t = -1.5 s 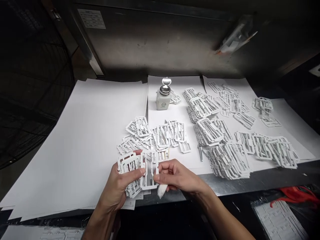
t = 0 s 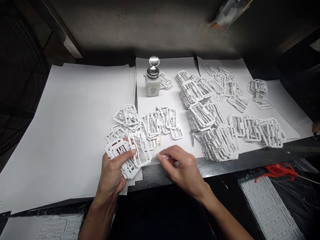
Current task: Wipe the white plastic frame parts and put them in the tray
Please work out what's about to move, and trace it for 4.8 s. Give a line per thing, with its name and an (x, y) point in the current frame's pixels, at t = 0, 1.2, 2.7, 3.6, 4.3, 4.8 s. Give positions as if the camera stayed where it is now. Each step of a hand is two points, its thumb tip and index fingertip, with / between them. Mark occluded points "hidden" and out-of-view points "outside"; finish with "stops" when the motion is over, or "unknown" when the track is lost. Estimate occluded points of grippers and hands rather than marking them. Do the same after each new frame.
stack of white plastic frames: (122, 157) (131, 160) (125, 168) (124, 169) (119, 166) (109, 180)
white plastic frame: (140, 149) (140, 155) (132, 150) (131, 158) (143, 152) (121, 180)
small white wiping cloth: (161, 157) hidden (128, 165) (144, 181) hidden hidden
left hand: (137, 149)/(131, 138) (139, 147)/(142, 141) (125, 149)/(133, 143) (118, 150)/(134, 144) (99, 146)/(129, 142) (106, 168)/(114, 151)
right hand: (158, 159)/(155, 159) (147, 178)/(148, 179) (134, 171)/(130, 170) (139, 167)/(142, 177) (150, 171)/(157, 177) (127, 184)/(134, 174)

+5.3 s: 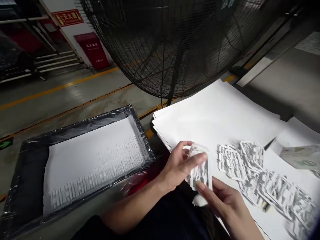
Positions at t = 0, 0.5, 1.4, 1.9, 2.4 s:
stack of white plastic frames: (198, 168) (88, 153) (91, 157) hidden hidden
small white wiping cloth: (199, 200) (170, 191) (175, 196) (173, 196) (172, 198)
left hand: (207, 162)/(200, 145) (97, 145)/(86, 144) (93, 154)/(88, 153) unknown
right hand: (197, 182)/(199, 196) (168, 178)/(171, 170) (174, 185)/(175, 177) (172, 185)/(174, 177) (171, 186)/(173, 178)

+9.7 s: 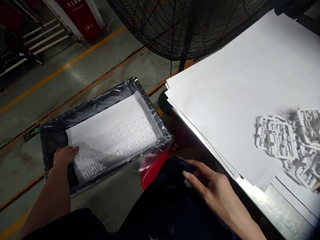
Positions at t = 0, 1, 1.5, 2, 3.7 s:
small white wiping cloth: (187, 183) (190, 183) (237, 201) outside hidden
right hand: (186, 172)/(186, 161) (189, 171)/(186, 161) (237, 196)/(220, 173) outside unknown

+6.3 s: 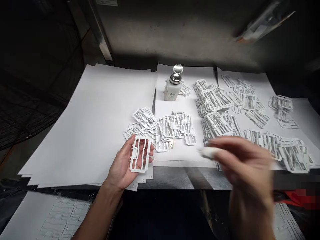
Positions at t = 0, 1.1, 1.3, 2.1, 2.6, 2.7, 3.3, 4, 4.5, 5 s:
small white wiping cloth: (209, 153) (168, 139) (166, 145) (174, 144) (173, 143) (169, 145) (150, 162) (153, 151) (158, 160) (162, 166)
white plastic frame: (141, 154) (155, 160) (155, 160) (156, 161) (157, 157) (158, 157) (155, 152) (153, 149) (148, 146) (153, 147)
left hand: (138, 137)/(149, 141) (155, 145)/(162, 148) (154, 144)/(161, 147) (155, 145)/(162, 150) (156, 141)/(167, 142) (156, 141)/(165, 143) (152, 139)/(163, 135) (145, 135)/(157, 130) (140, 132)/(151, 126) (142, 133)/(150, 127)
right hand: (200, 149)/(198, 141) (168, 140)/(166, 139) (167, 144)/(164, 145) (175, 147)/(172, 147) (177, 143)/(173, 142) (173, 145)/(168, 143) (158, 164)/(154, 165) (159, 160)/(155, 160) (164, 162)/(158, 160) (164, 160)/(165, 171)

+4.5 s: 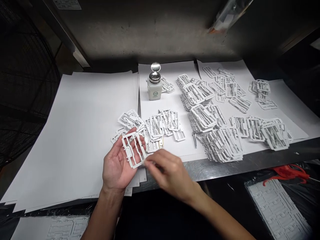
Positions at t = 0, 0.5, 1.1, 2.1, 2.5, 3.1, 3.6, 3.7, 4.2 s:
small white wiping cloth: (145, 162) (150, 167) (159, 139) (151, 139) (148, 153) (142, 167) (150, 152) (146, 150) (136, 159)
white plastic frame: (134, 149) (138, 150) (138, 155) (141, 155) (141, 152) (139, 148) (102, 156) (98, 156) (101, 153)
left hand: (124, 137)/(135, 129) (125, 138)/(134, 130) (132, 141)/(149, 139) (136, 142)/(148, 142) (134, 141)/(146, 136) (131, 140)/(142, 135) (112, 145)/(111, 140) (114, 146)/(109, 142) (118, 146)/(112, 142)
right hand: (150, 163)/(146, 162) (151, 161)/(154, 172) (164, 141)/(160, 139) (156, 141)/(150, 138) (153, 157)/(146, 153) (148, 169)/(141, 169) (152, 150)/(155, 158) (146, 149)/(147, 151) (135, 150)/(137, 153)

